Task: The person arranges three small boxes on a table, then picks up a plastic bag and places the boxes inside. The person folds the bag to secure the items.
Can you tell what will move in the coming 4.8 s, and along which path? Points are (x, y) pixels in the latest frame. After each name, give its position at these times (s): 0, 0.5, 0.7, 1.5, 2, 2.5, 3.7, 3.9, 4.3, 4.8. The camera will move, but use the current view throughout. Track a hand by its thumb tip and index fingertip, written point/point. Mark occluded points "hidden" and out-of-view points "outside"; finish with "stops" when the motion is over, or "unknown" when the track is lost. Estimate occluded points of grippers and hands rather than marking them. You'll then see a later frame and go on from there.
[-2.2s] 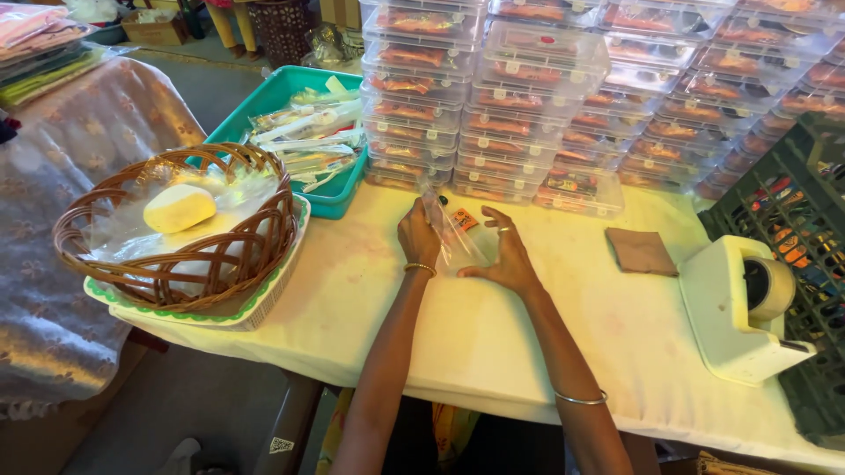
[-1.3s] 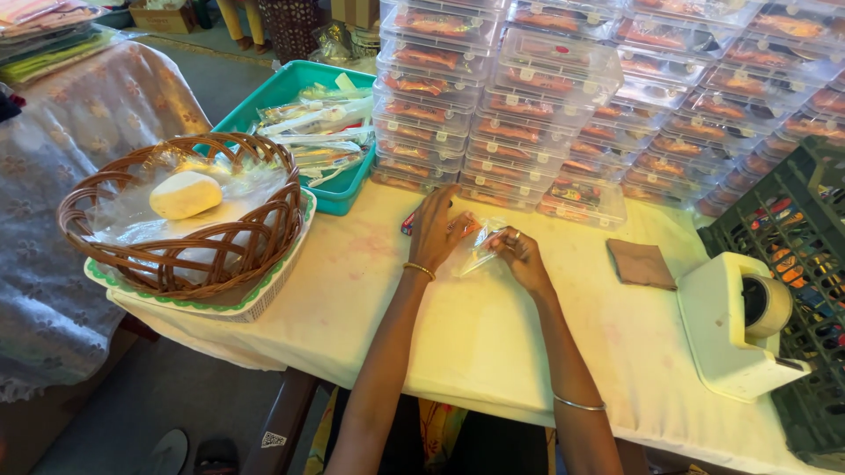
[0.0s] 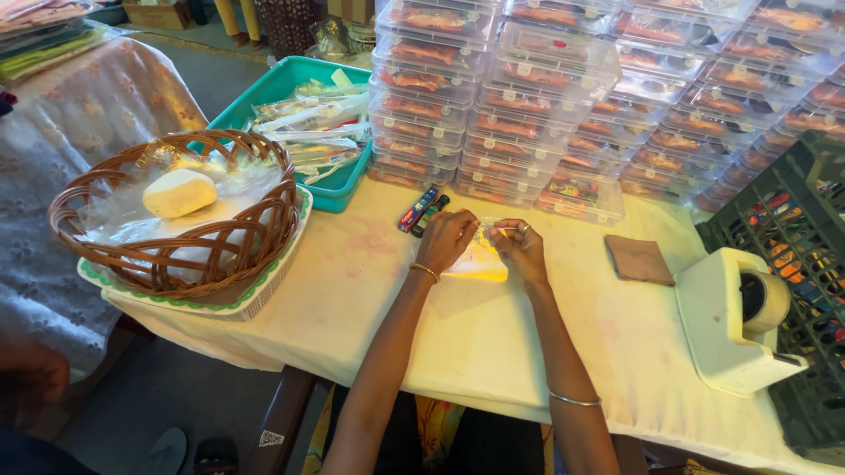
clear plastic bag: (477, 256) (479, 269) (476, 271) (471, 233) (468, 232) (464, 237) (476, 239) (491, 251) (483, 249) (476, 252)
left hand: (479, 224)/(472, 227) (486, 233)/(476, 235) (491, 242)/(478, 246) (438, 199)/(436, 199) (432, 197)/(435, 201) (421, 195)/(431, 199) (439, 197)/(446, 181) (458, 209)/(473, 192) (459, 217)/(469, 186) (455, 224)/(479, 214)
right hand: (494, 231)/(497, 226) (498, 232)/(497, 227) (500, 229)/(497, 228) (507, 226)/(509, 226) (510, 222)/(516, 222) (510, 228)/(491, 218) (501, 229)/(466, 209) (488, 228)/(469, 211) (475, 238)/(487, 198) (448, 247)/(458, 206)

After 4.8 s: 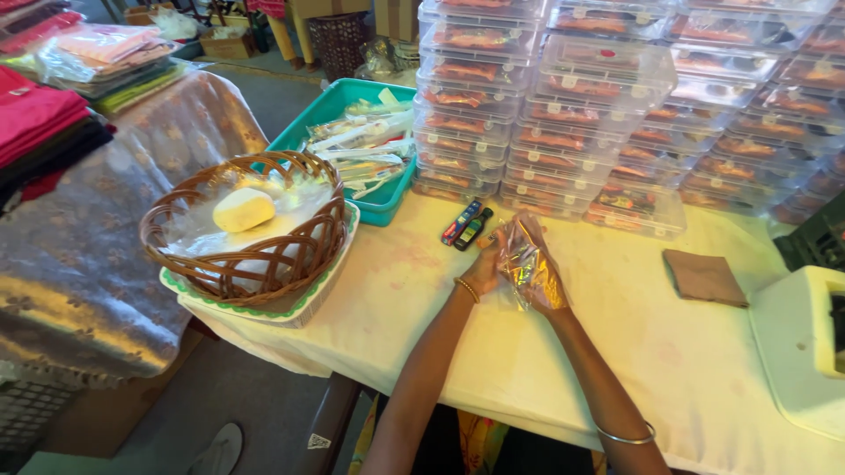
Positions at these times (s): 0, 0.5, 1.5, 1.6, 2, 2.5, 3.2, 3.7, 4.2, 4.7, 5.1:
clear plastic bag: (520, 261) (417, 227) (428, 224) (427, 223) (431, 225) (434, 224) (473, 236) (501, 240) (502, 256) (507, 264) (509, 260)
small Colgate toothpaste box: (461, 222) (461, 222) (556, 266) (556, 265) (547, 266) (536, 258) (528, 246) (553, 233) (542, 248) (525, 246) (515, 242)
small dark green bottle: (473, 230) (473, 230) (565, 253) (565, 252) (561, 250) (564, 245) (574, 255) (581, 261) (577, 259) stops
small orange soap packet: hidden (495, 245) (591, 238) (595, 238) stops
left hand: (499, 232)/(524, 222) (378, 206)/(390, 180) (394, 205)/(424, 184) (393, 205)/(423, 184) (394, 205)/(426, 185) (395, 209)/(423, 194) (439, 210)/(468, 191) (484, 237)/(495, 203) (454, 208)/(474, 209) (501, 244)/(504, 232) (496, 241)/(498, 230)
right hand: (491, 256)/(502, 214) (491, 256)/(497, 229) (560, 265)/(580, 259) (559, 269)/(578, 264) (536, 288)/(563, 272) (535, 276)/(548, 259) (529, 262)/(544, 248) (555, 253)/(574, 231) (543, 260)/(557, 241) (539, 264)/(567, 237) (549, 262)/(558, 241)

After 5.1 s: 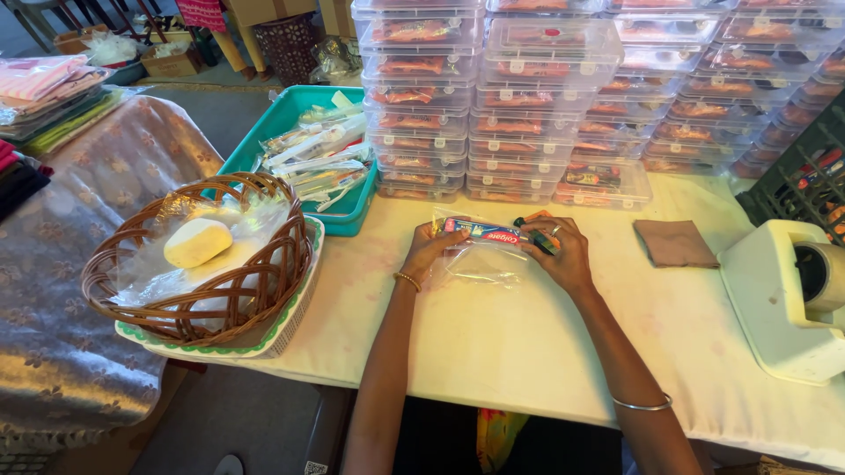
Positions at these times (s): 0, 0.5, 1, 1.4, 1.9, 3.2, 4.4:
clear plastic bag: (481, 251) (482, 254) (468, 221) (465, 219) (469, 229) (463, 222) (485, 244)
small Colgate toothpaste box: (483, 232) (481, 233) (447, 204) (452, 206) (449, 204) (446, 203) (469, 216)
small dark green bottle: (539, 237) (539, 237) (534, 231) (535, 237) (535, 243) (558, 222) (508, 230)
left hand: (466, 233)/(467, 222) (471, 235)/(474, 225) (439, 213)/(438, 208) (443, 217)/(443, 210) (438, 213)/(435, 209) (436, 214)/(433, 212) (456, 223)/(455, 221)
right hand: (519, 246)/(525, 225) (521, 248)/(527, 228) (526, 232)/(528, 230) (512, 240)/(534, 215) (514, 247)/(518, 241) (562, 215)/(550, 211) (532, 234)/(535, 218)

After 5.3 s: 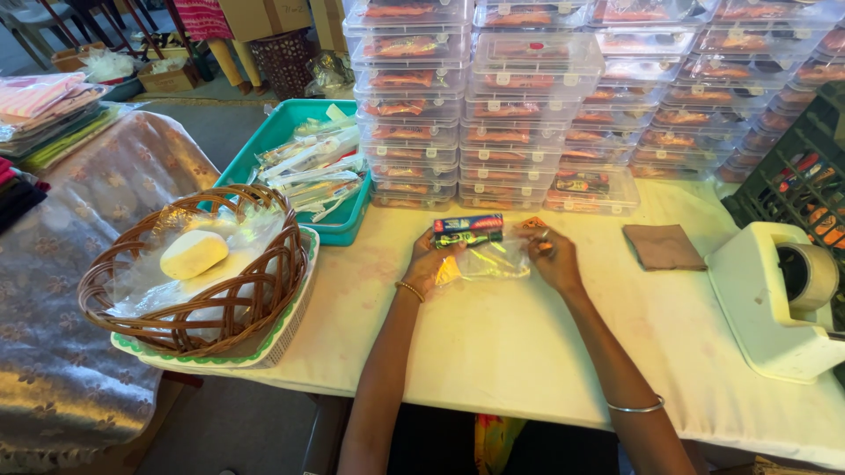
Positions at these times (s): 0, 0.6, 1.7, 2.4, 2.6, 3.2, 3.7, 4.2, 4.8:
clear plastic bag: (481, 251) (451, 220) (472, 243) (470, 258) (473, 259) (470, 259) (465, 260) stops
small Colgate toothpaste box: (469, 224) (430, 207) (459, 222) (467, 234) (469, 234) (468, 237) stops
small dark green bottle: (465, 237) (442, 219) (460, 235) (468, 247) (469, 247) (466, 249) stops
small orange soap packet: (533, 227) (532, 237) (540, 224) (528, 261) (527, 261) (475, 272) (454, 268) (453, 272) (447, 265)
left hand: (462, 244)/(454, 226) (432, 228)/(427, 219) (456, 242)/(445, 226) (459, 249)/(425, 210) (452, 246)/(430, 220) (440, 241)/(425, 225) (436, 240)/(422, 230) (434, 239)/(422, 230) (422, 240)/(417, 227)
right hand: (528, 244)/(520, 234) (537, 245)/(551, 237) (557, 223)/(564, 221) (548, 245)/(544, 249) (546, 246)/(541, 251) (512, 270)/(513, 257) (486, 289)/(476, 275) (489, 288)/(475, 281) (476, 290)/(469, 278)

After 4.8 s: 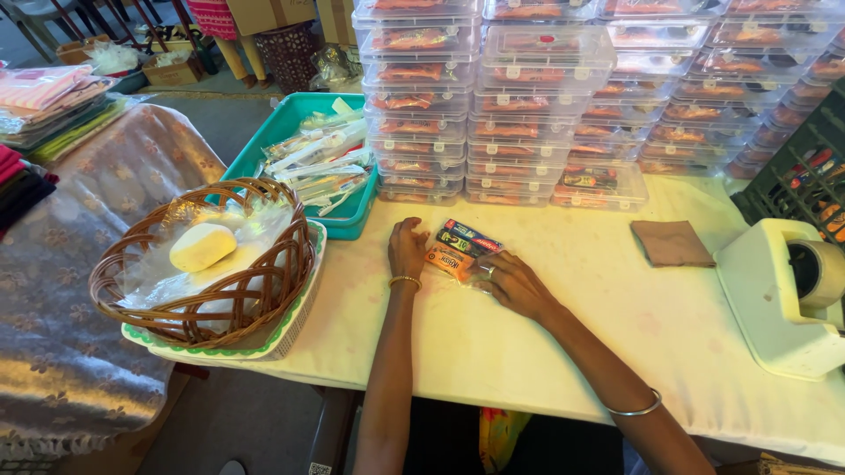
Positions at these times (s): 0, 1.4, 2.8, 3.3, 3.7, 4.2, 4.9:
clear plastic bag: (462, 255) (502, 233) stops
small Colgate toothpaste box: (473, 237) (507, 227) (519, 238) (512, 242) (519, 240) stops
small dark green bottle: (462, 245) hidden (500, 241) (493, 244) (499, 243) stops
small orange soap packet: (449, 260) hidden (477, 243) stops
left hand: (424, 235)/(418, 221) (485, 233)/(484, 230) (466, 215)/(461, 211) (469, 215)/(465, 211) (467, 214)/(463, 208) (465, 216)/(466, 208) (450, 208)/(464, 217)
right hand: (478, 285)/(470, 273) (518, 251)/(530, 204) (526, 226)/(526, 206) (522, 233)/(523, 214) (545, 218)/(550, 212) (542, 222)/(539, 212) (545, 229)/(537, 227)

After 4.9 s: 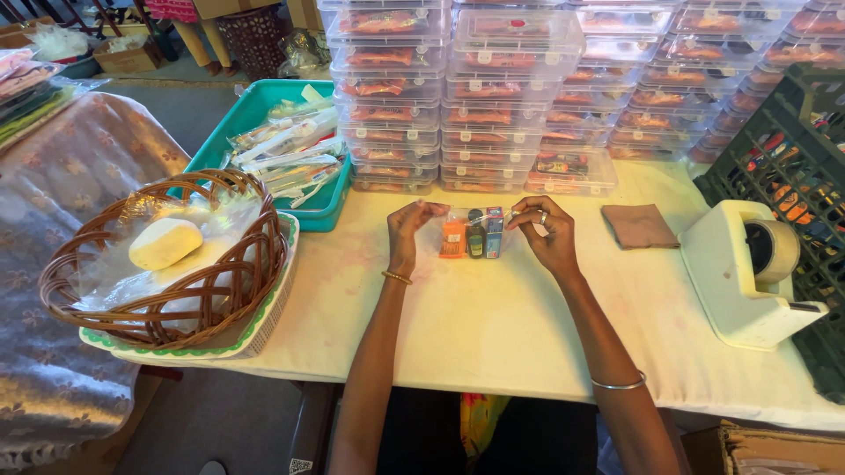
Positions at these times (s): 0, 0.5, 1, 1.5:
small orange soap packet: (453, 239) (454, 239) (456, 240) (464, 225)
left hand: (423, 202)/(438, 211) (443, 212)/(438, 204) (450, 221)/(448, 213) (448, 233)/(453, 236)
right hand: (519, 221)/(511, 220) (517, 221)/(512, 221) (504, 238)/(512, 205) (513, 240)/(512, 232)

